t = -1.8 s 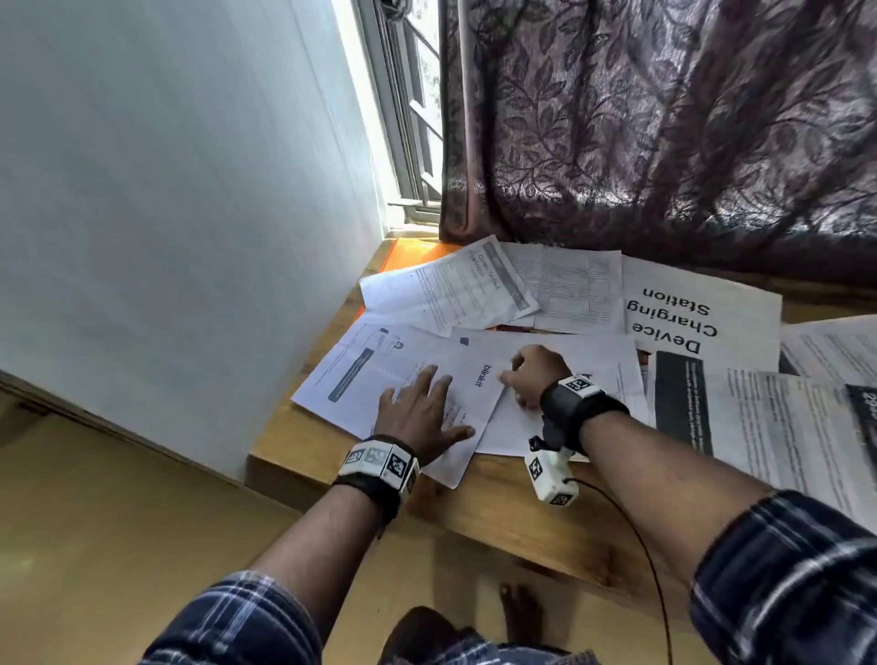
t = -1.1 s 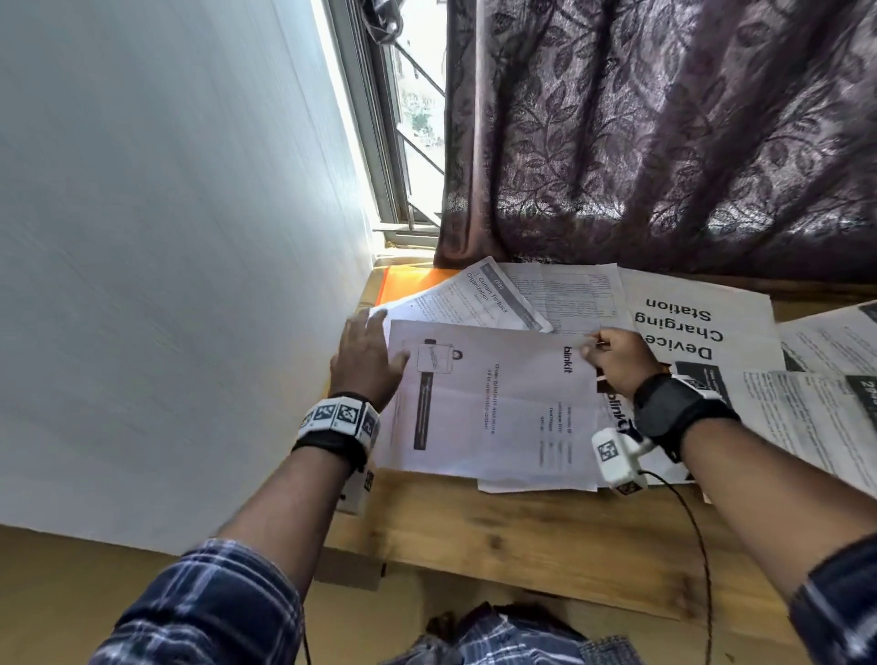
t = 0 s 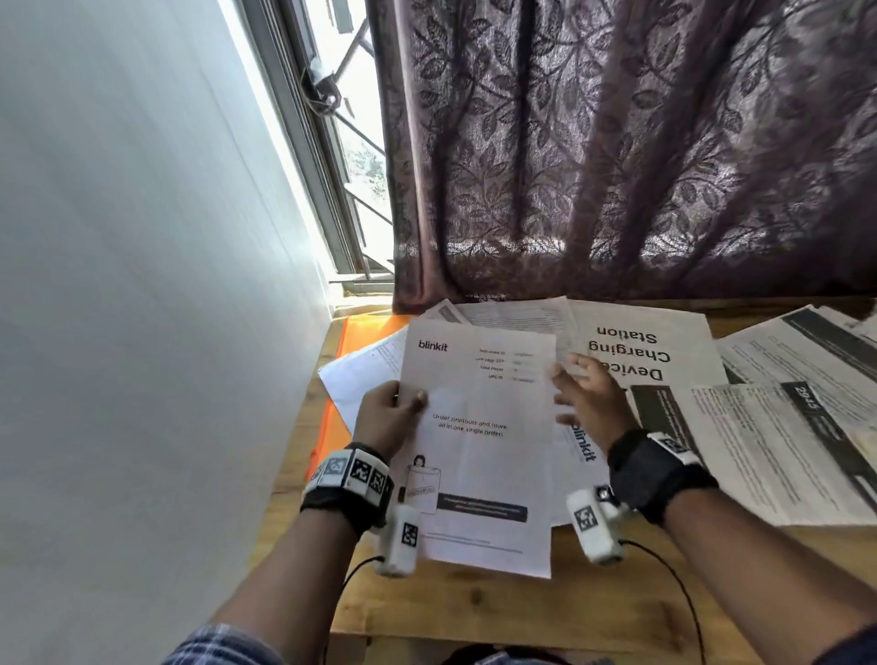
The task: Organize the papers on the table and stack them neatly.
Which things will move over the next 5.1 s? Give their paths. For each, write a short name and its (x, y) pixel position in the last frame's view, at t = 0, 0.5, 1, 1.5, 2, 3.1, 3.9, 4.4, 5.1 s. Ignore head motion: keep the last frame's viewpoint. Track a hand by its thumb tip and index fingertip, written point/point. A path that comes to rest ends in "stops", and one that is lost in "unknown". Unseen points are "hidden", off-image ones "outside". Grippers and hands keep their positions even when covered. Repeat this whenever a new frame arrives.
blinkit sheet with bag drawing: (480, 446) (525, 425) (603, 429) (589, 453) (640, 479) (671, 479) (636, 393) hidden hidden
blinkit sheet with large logo: (575, 459) (575, 459) (575, 459) (498, 457) (515, 457) (528, 412) (525, 400) (546, 400) (588, 345)
left hand: (427, 391)/(418, 408) (454, 396)/(454, 396) (449, 412)/(449, 408) (472, 428)/(446, 384) (480, 420)/(469, 388) (474, 383)/(479, 379) (468, 378)/(480, 374) (484, 386)/(503, 379) (481, 361)/(490, 356)
right hand: (553, 364)/(564, 357) (575, 403)/(568, 392) (651, 412)/(649, 409) (637, 436)/(635, 430) (702, 475)/(700, 472) (743, 486)/(741, 491) (625, 389)/(620, 380) (607, 381)/(608, 366) (629, 370)/(631, 362)

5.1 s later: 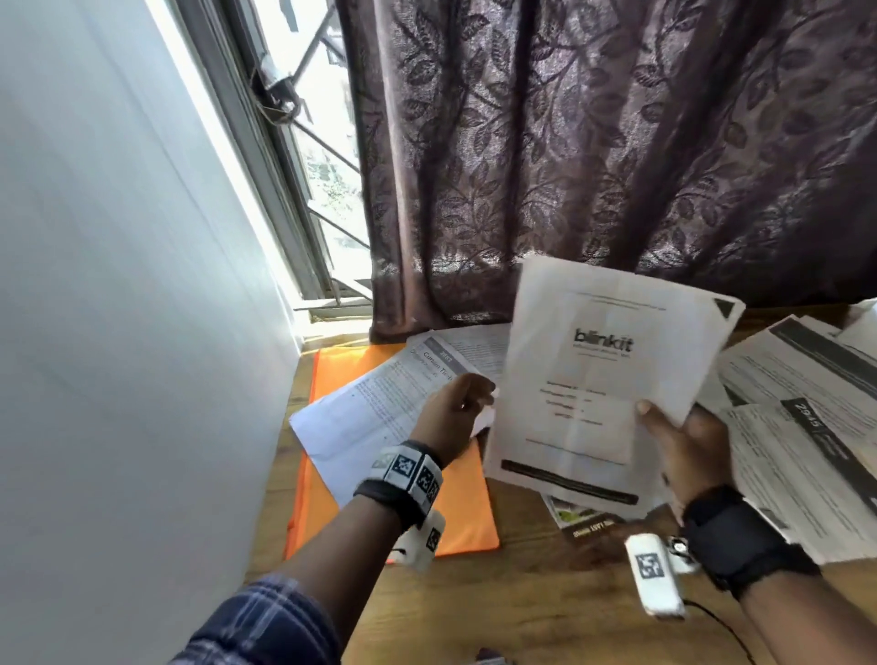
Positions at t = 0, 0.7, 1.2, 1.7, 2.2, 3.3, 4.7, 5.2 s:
blinkit sheet with large logo: (599, 384) (592, 430) (600, 443) (595, 447) (591, 441) hidden hidden hidden
Curtain Tie-back Organization sheet: (377, 411) (405, 442) (412, 455) (416, 459) (436, 432) (515, 412) (735, 453) (711, 436)
2945 sheet with dark bands: (802, 473) (802, 473) (802, 473) (802, 473) (802, 473) (802, 473) (802, 473) (772, 471)
left hand: (477, 402)/(487, 395) (449, 460)/(434, 408) (438, 426)/(394, 384) (403, 398)/(398, 387) (394, 382)/(393, 379) (456, 377)/(449, 363) (665, 448)/(663, 436) (660, 432)/(653, 418)
right hand: (641, 406)/(641, 397) (630, 438)/(633, 427) (637, 453)/(640, 441) (639, 456)/(639, 444) (633, 450)/(634, 438) (559, 404)/(555, 392) (791, 473)/(783, 470) (853, 520)/outside

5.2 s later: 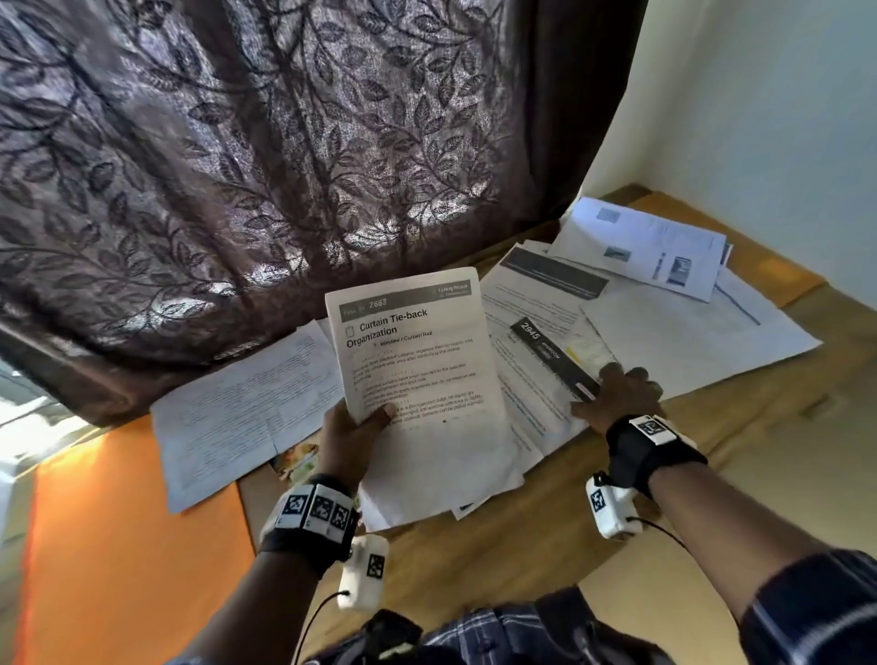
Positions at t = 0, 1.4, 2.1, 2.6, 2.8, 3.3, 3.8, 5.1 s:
Curtain Tie-back Organization sheet: (421, 398) (442, 433) (441, 434) (399, 450) (373, 381) hidden hidden hidden
2945 sheet with dark bands: (534, 384) (534, 388) (566, 325) (499, 367) (468, 420) (440, 427) (444, 369) (475, 427)
sheet with printed table: (244, 411) (244, 411) (244, 411) (244, 411) (244, 411) (244, 411) (244, 411) (300, 406)
left hand: (391, 408)/(386, 396) (409, 431)/(407, 418) (396, 428)/(398, 414) (380, 408)/(397, 412) (384, 406)/(401, 408) (399, 423)/(399, 415) (391, 418)/(386, 395) (351, 385)/(343, 386)
right hand: (568, 409)/(606, 383) (552, 389)/(551, 387) (616, 312)/(606, 311) (543, 352)/(534, 348) (506, 391)/(500, 391) (476, 394)/(482, 380) (466, 387)/(458, 356) (482, 432)/(478, 425)

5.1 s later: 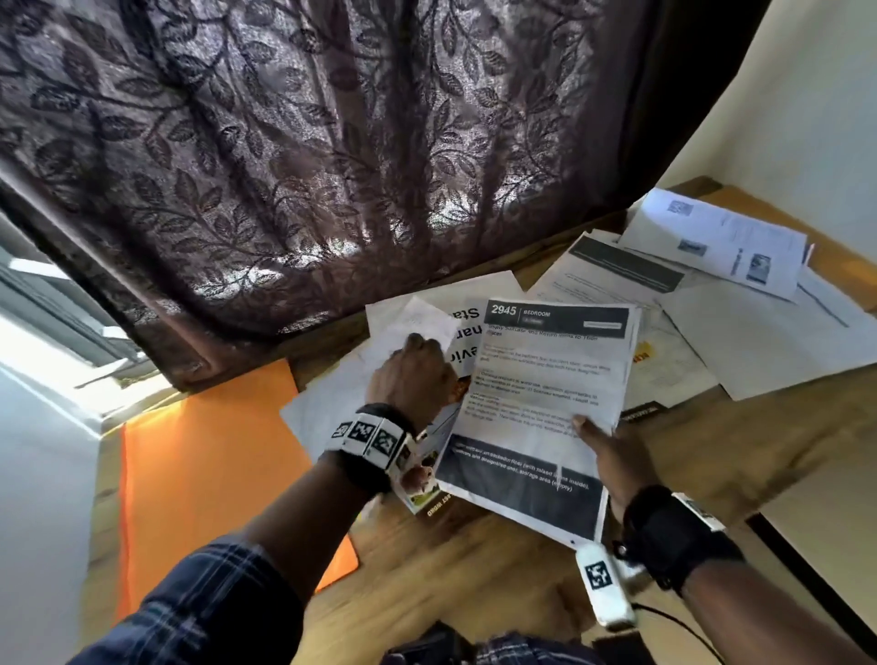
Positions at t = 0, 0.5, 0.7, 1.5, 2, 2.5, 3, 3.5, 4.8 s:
2945 sheet with dark bands: (541, 414) (577, 353) (587, 320) (527, 227) hidden hidden hidden hidden hidden
sheet with printed table: (359, 384) (507, 424) (522, 418) (510, 346) (509, 339) (515, 341) (578, 397) (615, 397) (607, 395)
Device Charging Station sign: (459, 308) (459, 308) (459, 308) (459, 308) (459, 308) (459, 308) (459, 308) (459, 308) (451, 351)
left hand: (445, 363)/(434, 365) (543, 359)/(549, 370) (565, 352)/(562, 366) (445, 325)/(446, 320) (469, 355)/(455, 333) (472, 351)/(467, 349) (510, 400)/(513, 399) (435, 388)/(441, 381) (423, 402)/(416, 394)
right hand: (573, 418)/(568, 411) (567, 391)/(558, 382) (568, 406)/(563, 391) (559, 343)/(551, 331) (551, 356)/(553, 332) (566, 342)/(558, 335) (616, 375)/(605, 362) (656, 390)/(647, 384) (650, 395)/(640, 390)

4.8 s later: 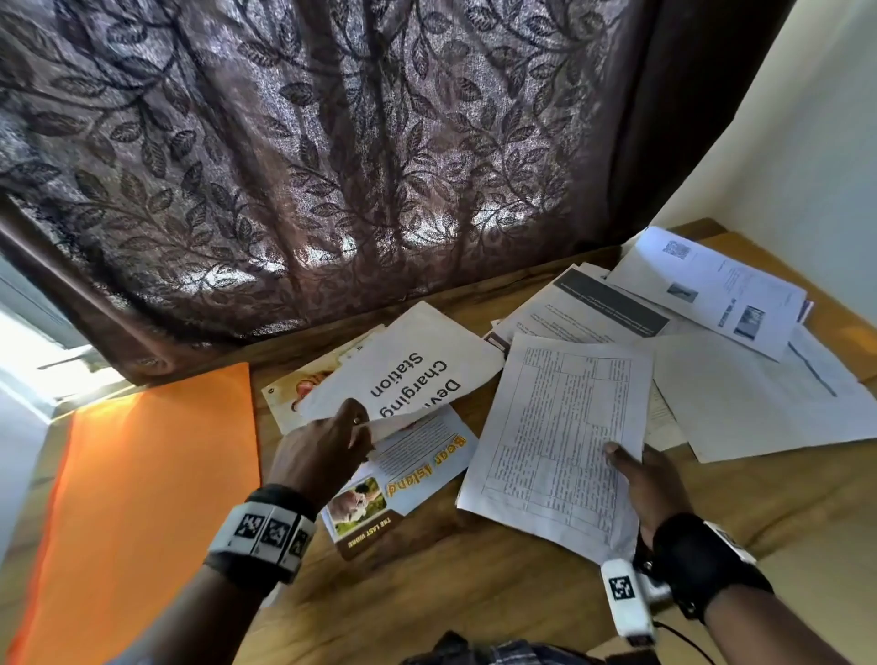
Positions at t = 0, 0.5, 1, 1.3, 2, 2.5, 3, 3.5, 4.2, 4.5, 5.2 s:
sheet with printed table: (562, 441) (553, 445) (580, 462) (591, 451) (609, 373) hidden hidden hidden hidden hidden hidden
Device Charging Station sign: (404, 377) (426, 430) (507, 424) (521, 430) (529, 428) (483, 352) (464, 360) (494, 367) (655, 383) (769, 346) (849, 339)
left hand: (366, 427)/(362, 418) (462, 475)/(472, 455) (516, 488)/(528, 466) (545, 521)/(561, 500) (449, 393)/(430, 374) (398, 350)/(399, 330) (418, 387)/(405, 357) (436, 404)/(437, 373) (502, 404)/(499, 389) (546, 399)/(542, 391) (549, 423)/(542, 412)
right hand: (608, 447)/(600, 440) (599, 445)/(593, 441) (598, 452)/(590, 443) (592, 427)/(579, 426) (578, 431)/(570, 414) (526, 373)/(522, 356) (498, 379)/(496, 357) (507, 403)/(510, 376) (600, 410)/(589, 401) (641, 395)/(628, 387) (670, 319)/(668, 324)

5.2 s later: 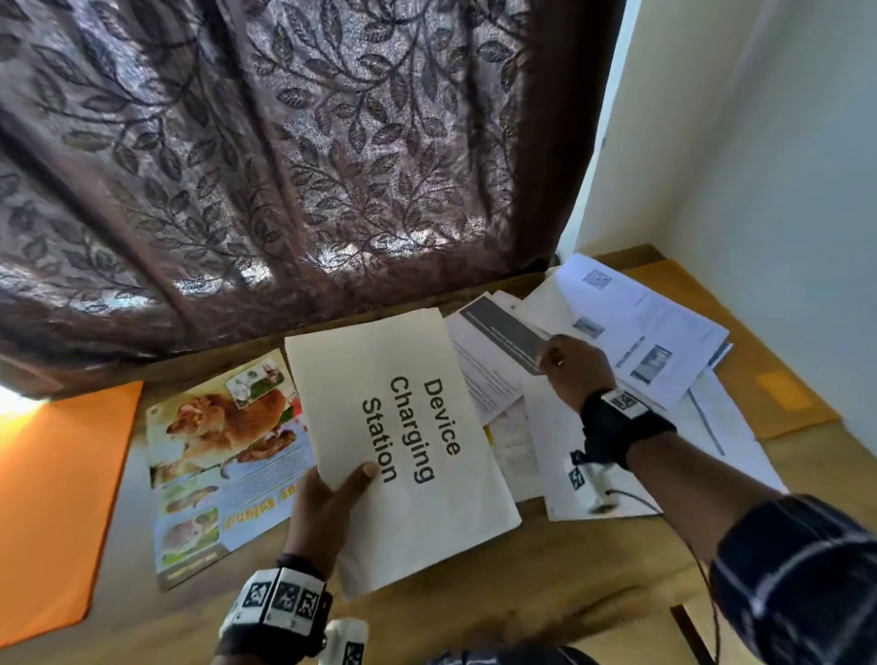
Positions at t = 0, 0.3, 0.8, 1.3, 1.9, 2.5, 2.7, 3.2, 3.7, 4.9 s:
Device Charging Station sign: (400, 441) (421, 419) (434, 390) (373, 372) (399, 379) (400, 389) (398, 393) (397, 406) (383, 375) hidden
sheet with QR code and photos: (633, 333) (633, 320) (624, 319) (551, 380) (548, 409) (557, 394) (578, 353) (560, 346) (473, 427) (400, 353)
left hand: (372, 467)/(369, 455) (393, 438)/(389, 427) (402, 406)/(399, 402) (354, 399)/(348, 387) (377, 399)/(372, 388) (374, 408)/(368, 394) (372, 409)/(365, 396) (375, 413)/(372, 405) (387, 399)/(393, 418) (375, 391)/(373, 371)
right hand: (543, 359)/(544, 364) (574, 357)/(576, 330) (588, 335)/(578, 324) (541, 427)/(517, 405) (588, 410)/(642, 386) (623, 388)/(630, 386) (646, 354)/(650, 355) (628, 328)/(621, 322) (485, 342)/(493, 333) (472, 351)/(464, 330)

